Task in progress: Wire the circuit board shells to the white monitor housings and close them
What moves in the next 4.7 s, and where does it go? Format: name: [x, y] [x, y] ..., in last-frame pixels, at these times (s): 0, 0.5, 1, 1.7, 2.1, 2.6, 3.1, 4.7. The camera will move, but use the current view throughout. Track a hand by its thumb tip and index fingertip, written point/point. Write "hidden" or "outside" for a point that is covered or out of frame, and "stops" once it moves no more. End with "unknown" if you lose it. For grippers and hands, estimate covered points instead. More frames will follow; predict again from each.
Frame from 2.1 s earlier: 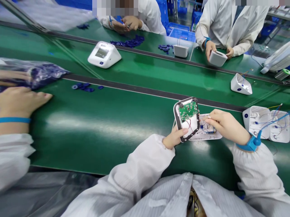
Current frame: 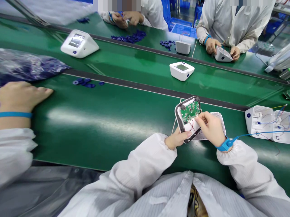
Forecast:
circuit board shell with display panel: [189, 118] [192, 120] [193, 120] [198, 116] [191, 117] [194, 114] [197, 115] hidden
left hand: [42, 63]/[92, 75] [191, 119]/[195, 115] [191, 135]/[197, 120] [198, 138]/[194, 105] [198, 138]/[191, 107] [190, 135]/[199, 112] [192, 136]/[201, 115] unknown
right hand: [197, 117]/[198, 121] [196, 120]/[200, 99] [197, 121]/[204, 96] [194, 124]/[193, 126] [202, 118]/[203, 115] [201, 118]/[203, 120] stops

